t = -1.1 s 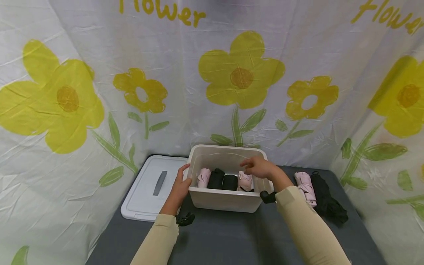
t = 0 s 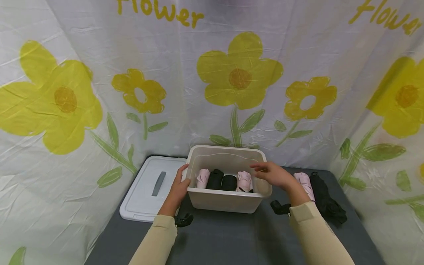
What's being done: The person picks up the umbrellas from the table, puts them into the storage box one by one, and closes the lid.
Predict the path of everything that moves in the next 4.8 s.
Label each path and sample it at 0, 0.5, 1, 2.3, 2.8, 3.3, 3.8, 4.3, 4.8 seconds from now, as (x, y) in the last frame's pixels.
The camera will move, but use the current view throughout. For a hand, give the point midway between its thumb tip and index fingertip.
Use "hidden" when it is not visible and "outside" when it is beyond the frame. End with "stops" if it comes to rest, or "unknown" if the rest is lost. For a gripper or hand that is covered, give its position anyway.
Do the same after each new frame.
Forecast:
pink folded umbrella: (305, 187) (305, 187) (305, 187) (305, 187) (300, 185) (301, 186) (297, 190) stops
right hand: (247, 170) (253, 170) (259, 169) (285, 180) (294, 186) (293, 187) (290, 191) stops

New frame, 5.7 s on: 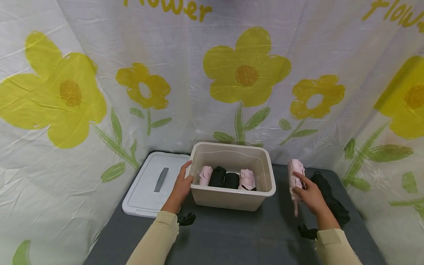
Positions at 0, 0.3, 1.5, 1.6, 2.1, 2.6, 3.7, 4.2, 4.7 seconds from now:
pink folded umbrella: (297, 179) (296, 176) (290, 163) (289, 162) (280, 152) (264, 148) (249, 161) (250, 166) (252, 170)
right hand: (290, 179) (289, 176) (284, 164) (284, 162) (274, 154) (258, 150) (244, 163) (244, 168) (245, 172)

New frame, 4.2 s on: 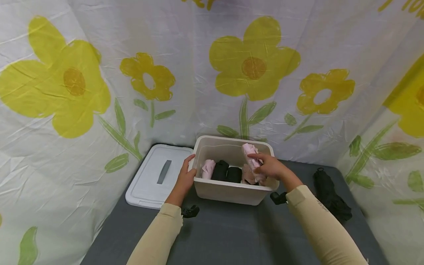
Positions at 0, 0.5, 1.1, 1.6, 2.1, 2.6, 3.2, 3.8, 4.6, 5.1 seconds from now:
pink folded umbrella: (254, 161) (255, 166) (256, 172) stops
right hand: (247, 163) (248, 167) (250, 170) (255, 167) (265, 163) (286, 164) (304, 178) (315, 193) stops

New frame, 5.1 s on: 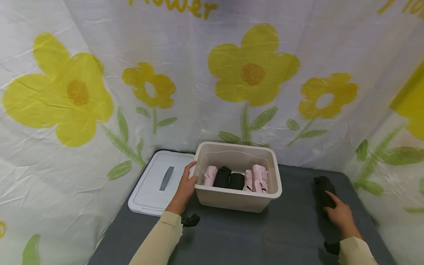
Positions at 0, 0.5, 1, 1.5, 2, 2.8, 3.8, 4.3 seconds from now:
black folded umbrella: (328, 199) (326, 197) (322, 193) (316, 189) (309, 183) (300, 173) (284, 162) (274, 159)
right hand: (322, 198) (320, 196) (316, 193) (311, 188) (303, 181) (297, 171) (281, 160) (271, 159)

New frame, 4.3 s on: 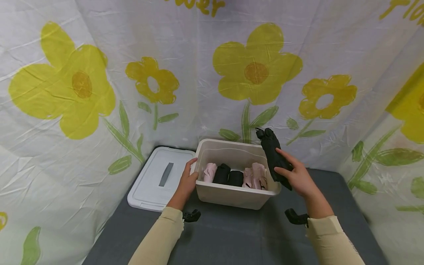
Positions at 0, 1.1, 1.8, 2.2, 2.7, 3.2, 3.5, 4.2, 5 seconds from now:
black folded umbrella: (276, 158) (260, 165) (254, 170) (250, 172) (244, 174) (235, 174) stops
left hand: (193, 165) (193, 165) (194, 165) (193, 165) (193, 165) (193, 164) (193, 164) (178, 165) (165, 179)
right hand: (272, 157) (256, 163) (247, 166) (243, 166) (240, 167) (240, 173) (247, 173) (264, 176) (249, 189)

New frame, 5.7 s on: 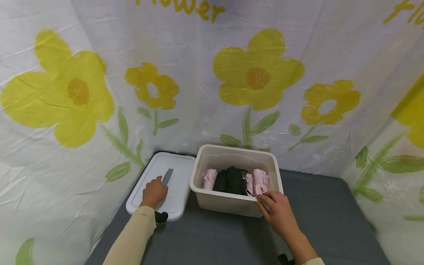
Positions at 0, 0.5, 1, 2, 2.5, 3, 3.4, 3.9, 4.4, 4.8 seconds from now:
white box lid with gray handle: (162, 185) (162, 185) (159, 186) (151, 177) (154, 174) (162, 168) (167, 167) (172, 166) (175, 166) (181, 166)
left hand: (160, 181) (162, 183) (158, 183) (147, 174) (148, 169) (154, 166) (160, 164) (166, 163) (171, 162) (177, 162)

